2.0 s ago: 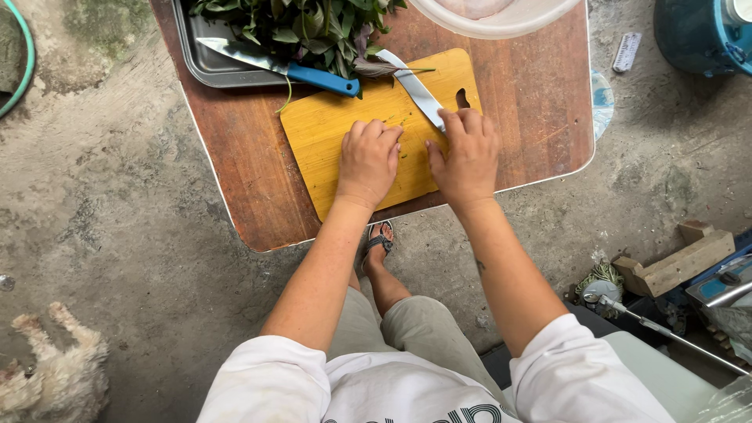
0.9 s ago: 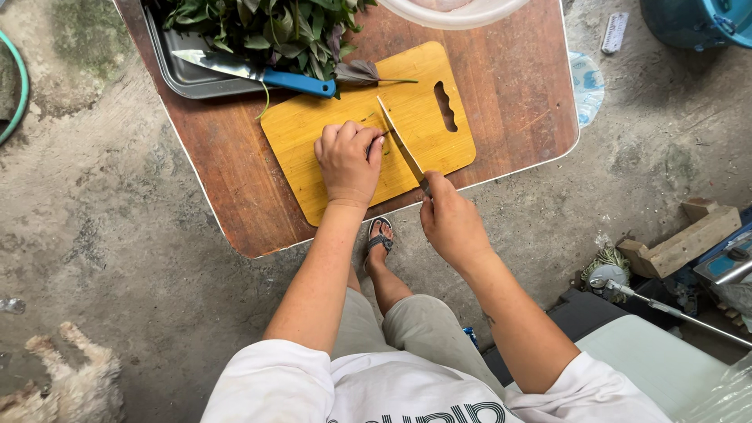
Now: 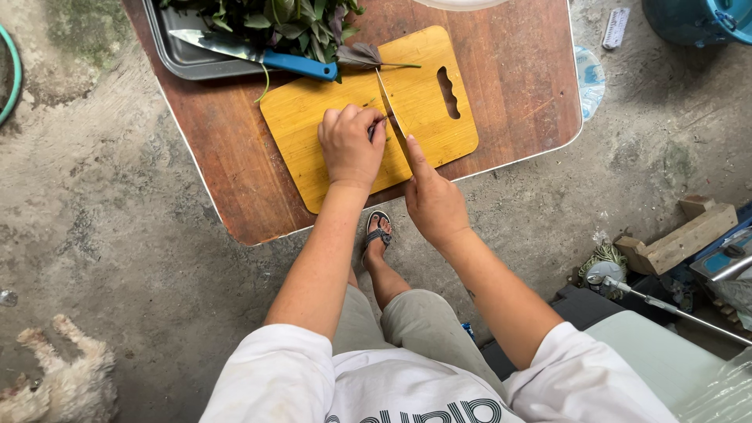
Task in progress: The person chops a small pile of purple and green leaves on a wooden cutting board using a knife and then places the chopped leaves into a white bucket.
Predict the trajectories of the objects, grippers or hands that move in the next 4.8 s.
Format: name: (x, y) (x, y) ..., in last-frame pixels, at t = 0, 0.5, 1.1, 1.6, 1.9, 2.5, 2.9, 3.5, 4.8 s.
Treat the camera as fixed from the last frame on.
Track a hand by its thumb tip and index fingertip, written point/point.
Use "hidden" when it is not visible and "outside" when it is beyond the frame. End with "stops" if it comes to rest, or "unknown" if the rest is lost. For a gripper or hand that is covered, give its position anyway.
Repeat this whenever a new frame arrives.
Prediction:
long knife with dark blue riveted handle: (403, 141) (400, 147) (393, 135) (400, 156) (399, 156) (397, 153) (389, 132) (388, 140) (392, 156)
left hand: (383, 123)/(380, 121) (381, 123)/(381, 118) (382, 125)/(380, 121) (381, 123)/(379, 118) (375, 130)/(374, 119) stops
right hand: (413, 181)/(412, 135) (408, 188)/(405, 144) (401, 178)/(398, 134) (407, 197)/(404, 151) (406, 197)/(403, 151) (405, 193)/(400, 149) (399, 177)/(395, 132) (398, 184)/(392, 142) (404, 199)/(398, 156)

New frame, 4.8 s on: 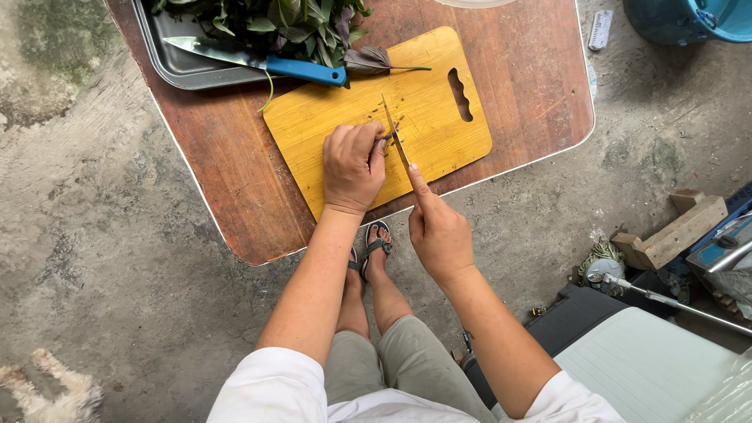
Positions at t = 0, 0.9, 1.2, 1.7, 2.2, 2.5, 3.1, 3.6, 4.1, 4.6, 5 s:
long knife with dark blue riveted handle: (407, 165) (401, 149) (411, 165) (406, 166) (405, 163) (401, 146) (398, 156) (409, 167) (403, 157) stops
left hand: (382, 140)/(383, 132) (377, 146)/(380, 131) (383, 146)/(387, 137) (382, 146)/(384, 134) (383, 145)/(385, 133) (383, 145)/(384, 134) (377, 144)/(376, 111) (382, 141)/(383, 121) (383, 142)/(385, 133) stops
right hand: (419, 209)/(413, 165) (412, 194)/(407, 150) (422, 209)/(417, 166) (418, 208)/(411, 165) (416, 207)/(410, 162) (413, 194)/(408, 150) (410, 200)/(404, 157) (419, 210)/(416, 167) (413, 198)/(409, 156) stops

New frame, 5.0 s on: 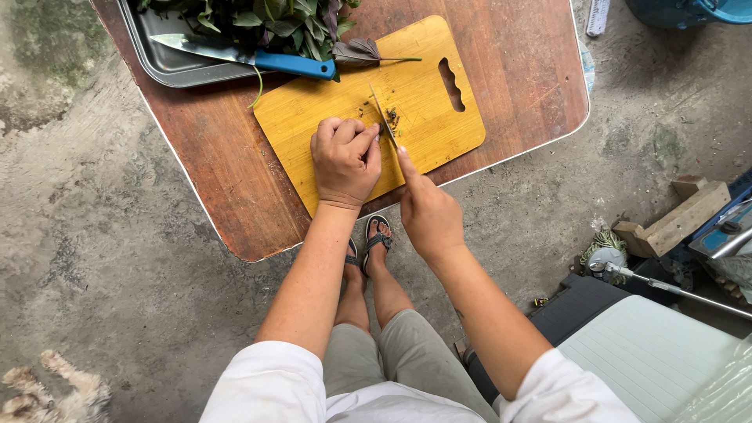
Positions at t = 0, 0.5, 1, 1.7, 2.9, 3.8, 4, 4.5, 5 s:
long knife with dark blue riveted handle: (397, 150) (392, 152) (396, 167) (394, 164) (389, 168) (382, 155) (387, 162) (381, 153) (379, 162)
left hand: (376, 135)/(377, 130) (374, 137)/(375, 128) (373, 137)/(376, 129) (372, 137)/(371, 134) (367, 142)/(368, 135) (364, 147)/(366, 136) (362, 148)/(365, 137) (361, 152)/(363, 136) (360, 151)/(362, 145)
right hand: (408, 192)/(402, 149) (404, 194)/(397, 153) (409, 208)/(401, 165) (407, 207)/(399, 163) (402, 212)/(394, 169) (395, 198)/(387, 156) (400, 207)/(393, 164) (394, 197)/(386, 155) (393, 203)/(384, 162)

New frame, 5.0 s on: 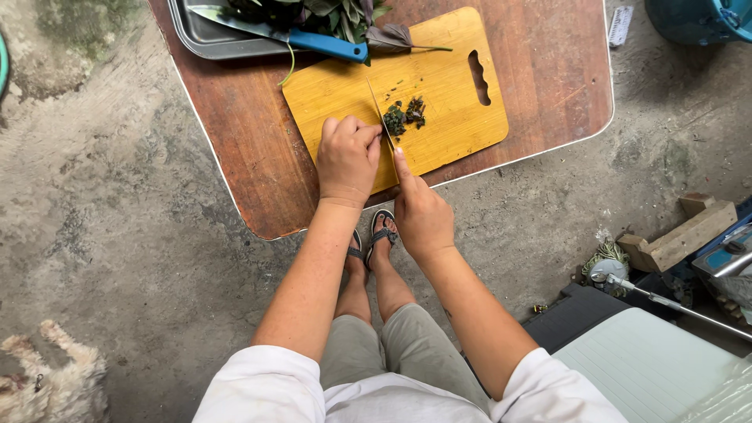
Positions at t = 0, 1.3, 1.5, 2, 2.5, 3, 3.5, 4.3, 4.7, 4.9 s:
long knife with dark blue riveted handle: (394, 150) (390, 155) (392, 170) (391, 174) (389, 165) (380, 167) (384, 179) (418, 91) stops
small bunch of purple and green leaves: (401, 118) (402, 123) (402, 123) (400, 125) (403, 129) (402, 128) (403, 128) (387, 139) (376, 145) (377, 145)
left hand: (376, 138)/(379, 132) (377, 145)/(374, 142) (376, 144)/(373, 144) (370, 148)/(371, 143) (371, 151)/(366, 152) (372, 153)/(365, 154) (373, 152)/(365, 151) (387, 165)/(358, 132) (380, 158)/(372, 132) (378, 156)/(372, 136)
right hand: (404, 193)/(399, 150) (404, 197)/(398, 155) (407, 213)/(400, 169) (406, 213)/(399, 173) (404, 201)/(399, 161) (397, 201)/(389, 161) (403, 208)/(390, 169) (453, 111)/(418, 88) (391, 150)/(372, 122) (390, 152)/(374, 126)

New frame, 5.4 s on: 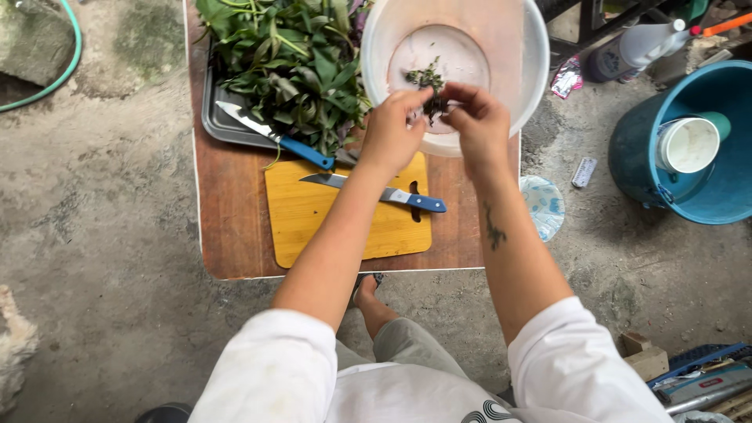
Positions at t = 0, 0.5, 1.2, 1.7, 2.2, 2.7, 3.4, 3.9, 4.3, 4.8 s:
broad green leaf sprig: hidden hidden (321, 71) (356, 142) (360, 162) (343, 133) stops
narrow-lobed green leaf with stem: hidden hidden hidden hidden hidden hidden (345, 197) (360, 201) (366, 202) (367, 202)
left hand: (423, 117)/(427, 90) (410, 125)/(418, 99) (293, 135)/(293, 123) (334, 160)/(339, 150) (376, 141)/(377, 143) (347, 118)/(351, 119) (343, 220)/(352, 206) (359, 211)/(363, 200) stops
right hand: (450, 106)/(448, 84) (449, 111)/(450, 84) (330, 101)/(337, 101) (392, 165)/(392, 159) (402, 186)/(392, 173) (396, 163)/(398, 163) (368, 212)/(366, 203) (378, 208)/(376, 199) stops

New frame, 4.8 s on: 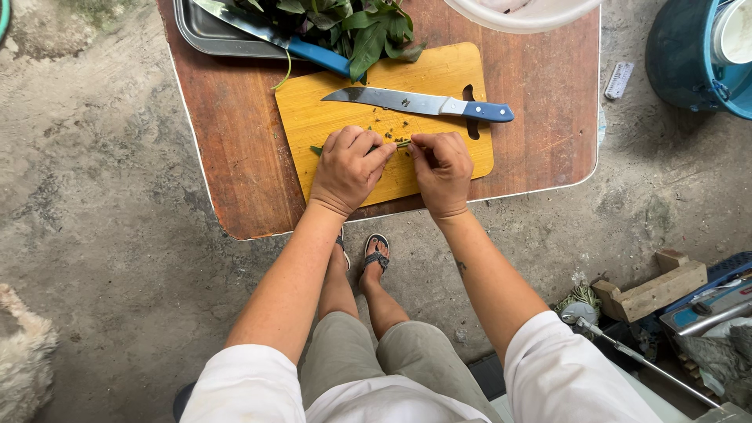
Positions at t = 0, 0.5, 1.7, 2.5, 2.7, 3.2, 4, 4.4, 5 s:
long knife with dark blue riveted handle: (418, 103) (418, 115) (421, 175) (420, 173) (414, 165) (420, 186) (411, 164) (405, 173) (396, 173)
right hand: (411, 144)/(415, 137) (444, 130)/(434, 98) (429, 219)/(424, 174) (423, 218)/(421, 175) (420, 211)/(416, 169) (423, 224)/(420, 181) (415, 201)/(413, 157) (415, 215)/(414, 173) (411, 219)/(410, 176)

